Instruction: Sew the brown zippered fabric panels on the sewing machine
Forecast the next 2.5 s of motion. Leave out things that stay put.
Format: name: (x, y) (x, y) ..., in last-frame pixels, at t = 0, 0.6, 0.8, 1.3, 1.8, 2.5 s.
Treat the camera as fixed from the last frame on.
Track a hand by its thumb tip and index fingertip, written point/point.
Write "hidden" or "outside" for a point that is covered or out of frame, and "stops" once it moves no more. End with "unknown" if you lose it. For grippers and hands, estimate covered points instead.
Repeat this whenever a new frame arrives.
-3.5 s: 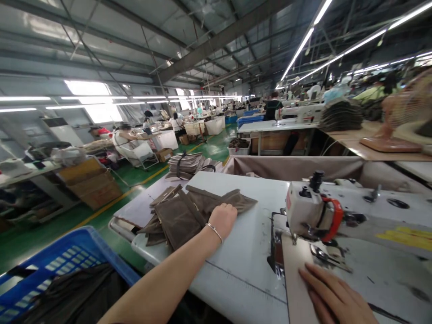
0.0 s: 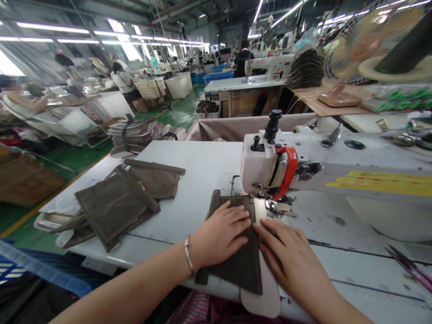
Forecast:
brown zippered fabric panel: (233, 248) (232, 221) (232, 213) (229, 197) (229, 181) (229, 179)
beige rounded strip: (266, 261) (261, 235) (260, 226) (260, 210) (257, 203) (257, 203)
left hand: (250, 247)/(255, 229) (248, 276)/(257, 269) (249, 260)/(258, 256) (249, 232)/(256, 230) (249, 212)/(252, 212) (246, 205)/(252, 205)
right hand: (265, 246)/(255, 227) (266, 246)/(255, 229) (266, 246)/(255, 228) (268, 243)/(257, 226) (262, 226)/(255, 209) (260, 221)/(255, 205)

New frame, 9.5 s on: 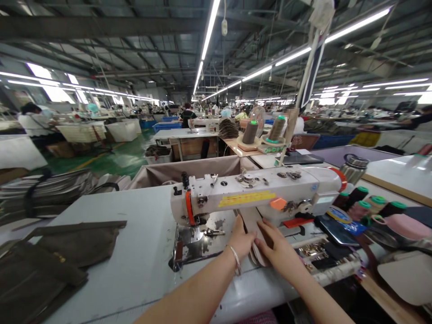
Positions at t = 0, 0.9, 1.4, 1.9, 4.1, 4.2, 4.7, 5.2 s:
brown zippered fabric panel: (30, 283) (30, 283) (30, 283) (30, 283) (56, 281) (107, 281) (145, 279) (142, 311)
beige rounded strip: (252, 229) (243, 273) (198, 300) (196, 291) (198, 276) (198, 279) (199, 285) (199, 286)
right hand: (259, 237)/(259, 221) (260, 240)/(256, 224) (204, 279)/(199, 260) (209, 320)/(187, 306) (215, 278)/(198, 277) (209, 268)/(195, 263) (205, 256)/(194, 246) (205, 254)/(194, 244)

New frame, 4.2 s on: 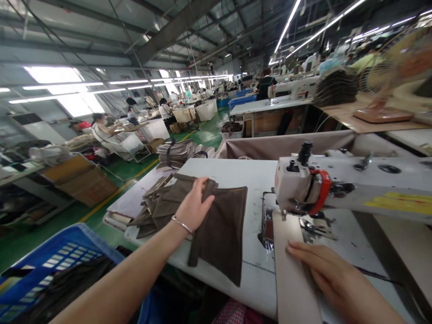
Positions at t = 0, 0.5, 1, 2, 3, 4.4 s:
brown zippered fabric panel: (220, 229) (238, 238) (239, 265) (269, 266) (272, 252) (267, 241)
beige rounded strip: (293, 270) (294, 277) (295, 278) (305, 288) (305, 288) (300, 266)
left hand: (210, 198)/(209, 180) (255, 213)/(250, 207) (249, 219)/(251, 216) (280, 218)/(282, 220) (290, 294)/(301, 293) (287, 303)/(297, 299)
right hand: (310, 268)/(290, 252) (300, 249)/(286, 232) (301, 248)/(286, 230) (300, 246)/(289, 224) (298, 254)/(289, 235) (308, 276)/(292, 253)

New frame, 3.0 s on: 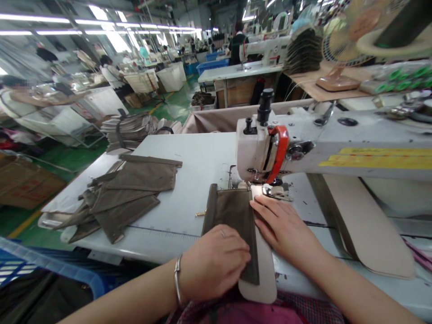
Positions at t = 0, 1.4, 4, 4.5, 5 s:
brown zippered fabric panel: (231, 225) (230, 215) (237, 215) (243, 218) (249, 223)
beige rounded strip: (262, 248) (259, 229) (263, 209) (266, 209) (269, 233)
right hand: (259, 219)/(251, 203) (266, 236)/(253, 219) (253, 279)/(252, 220) (267, 244)/(264, 208) (270, 230)/(269, 207)

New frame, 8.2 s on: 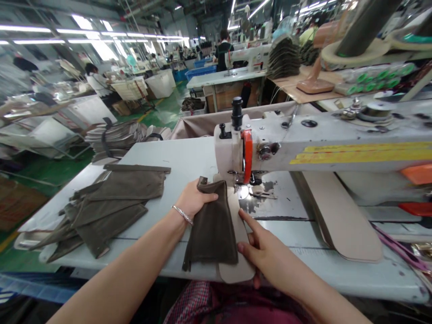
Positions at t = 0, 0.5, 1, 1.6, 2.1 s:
brown zippered fabric panel: (213, 227) (206, 222) (207, 220) (216, 217) (217, 232)
red-handled thread snips: hidden (400, 248) (317, 223) (250, 203) (250, 206)
left hand: (218, 197)/(212, 190) (220, 195)/(219, 184) (219, 194)/(220, 186) (221, 190)/(223, 183) (225, 207)/(225, 198)
right hand: (237, 242)/(240, 211) (391, 246)/(381, 231) unknown

